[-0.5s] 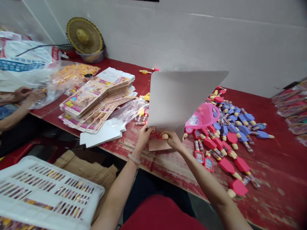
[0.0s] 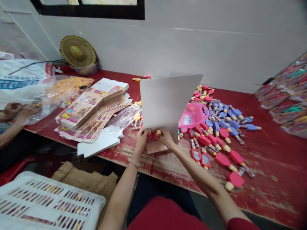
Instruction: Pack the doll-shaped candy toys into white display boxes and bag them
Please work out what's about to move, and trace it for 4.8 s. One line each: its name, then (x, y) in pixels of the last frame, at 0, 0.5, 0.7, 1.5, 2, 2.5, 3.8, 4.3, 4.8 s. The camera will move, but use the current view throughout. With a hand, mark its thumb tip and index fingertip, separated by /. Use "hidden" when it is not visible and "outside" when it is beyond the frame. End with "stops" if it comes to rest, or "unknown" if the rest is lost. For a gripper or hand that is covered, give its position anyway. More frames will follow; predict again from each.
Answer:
white cardboard display box: (161, 118) (159, 116) (160, 117) (165, 118) (164, 117) (162, 118) (146, 124) (156, 122) (155, 121)
red doll candy toy: (195, 154) (195, 154) (195, 154) (186, 153) (151, 141) (147, 144) stops
red doll candy toy: (205, 160) (205, 160) (205, 160) (205, 160) (205, 160) (204, 158) (149, 151) stops
red doll candy toy: hidden hidden hidden hidden hidden hidden (193, 138) (185, 141) (158, 142)
left hand: (149, 131)/(149, 132) (149, 131)/(148, 132) (150, 131)/(148, 132) (151, 132)/(150, 132) (152, 132)/(151, 131) (151, 132)/(150, 132) (138, 138)/(137, 138) (146, 135)/(144, 135) (147, 135)/(144, 135)
right hand: (160, 137)/(154, 134) (164, 140)/(160, 133) (193, 159)/(195, 156) (194, 159)/(195, 152) (157, 143)/(151, 141) (200, 153)/(208, 156) (195, 145)/(195, 145) (172, 148)/(172, 149) (156, 149)/(156, 148)

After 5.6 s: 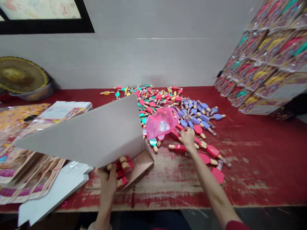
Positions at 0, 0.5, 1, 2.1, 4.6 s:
white cardboard display box: (110, 146) (120, 143) (125, 141) (87, 159) (45, 183)
purple doll candy toy: hidden (193, 123) (141, 178) (99, 199) (99, 199)
pink plastic scoop: (162, 123) (162, 123) (162, 123) hidden (197, 133)
left hand: (116, 164)/(108, 163) (113, 164)/(108, 167) (114, 165)/(110, 165) (90, 184)/(74, 184) (63, 209)/(42, 217)
right hand: (181, 133)/(180, 131) (195, 127)/(193, 126) (147, 183)/(143, 184) unknown

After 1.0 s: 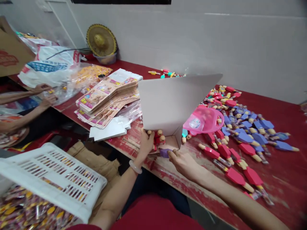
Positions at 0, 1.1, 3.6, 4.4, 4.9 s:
white cardboard display box: (166, 118) (136, 118) (110, 120) (97, 136) (101, 140)
purple doll candy toy: (166, 153) (133, 148) stops
pink plastic scoop: (203, 120) hidden (249, 145) hidden hidden
left hand: (152, 131)/(149, 130) (136, 134)/(126, 129) (117, 140)/(106, 138) (113, 144)/(105, 144) unknown

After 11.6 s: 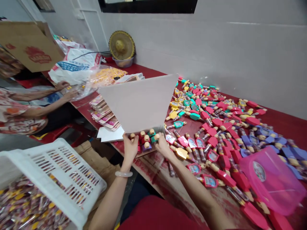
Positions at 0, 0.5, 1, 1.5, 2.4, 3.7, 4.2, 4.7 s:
yellow doll candy toy: (181, 153) (176, 151) (160, 133) (161, 131) (164, 129) (164, 130) (158, 129) (158, 129)
green doll candy toy: (178, 125) (178, 125) (178, 125) (178, 125) (177, 126) (168, 139) (154, 148) (153, 142)
left hand: (136, 135)/(129, 132) (137, 135)/(124, 129) (150, 141)/(152, 131) (160, 135)/(163, 127) (162, 131)/(160, 132) (161, 130)/(162, 130) (132, 136)/(122, 131) (131, 135)/(127, 135)
right hand: (156, 143)/(154, 138) (180, 155)/(179, 149) (163, 136)/(159, 131) (163, 134)/(158, 131) (181, 126)/(179, 122) (174, 139)/(169, 139) (163, 148)/(159, 150) (163, 123)/(162, 122)

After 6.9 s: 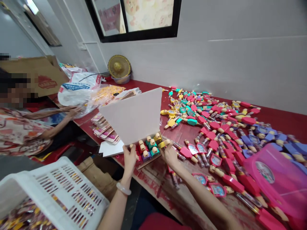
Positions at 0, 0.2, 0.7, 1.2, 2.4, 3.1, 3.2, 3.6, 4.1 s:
white cardboard display box: (138, 128) (138, 127) (138, 127) (139, 129) (148, 124) (151, 123) (150, 122) (149, 122) (148, 151)
yellow doll candy toy: (163, 144) (162, 144) (156, 139) (160, 143) (160, 143) (160, 143) (160, 143) (160, 143) hidden
yellow doll candy toy: hidden hidden hidden (170, 119) (165, 151) (167, 155) (166, 151) (163, 146) hidden
left hand: (134, 145)/(130, 145) (133, 145)/(130, 144) (134, 144)/(130, 143) (137, 144)/(131, 142) (139, 144)/(133, 139) (139, 144)/(133, 139) (139, 144)/(133, 139) (138, 140)/(133, 137) (115, 157)/(122, 150)
right hand: (161, 148)/(167, 143) (160, 143)/(163, 139) (153, 130)/(155, 128) (167, 125)/(166, 123) (173, 153)/(166, 150) (173, 155)/(169, 152) (169, 151)/(167, 148) (165, 148)/(165, 139) (185, 163)/(182, 158)

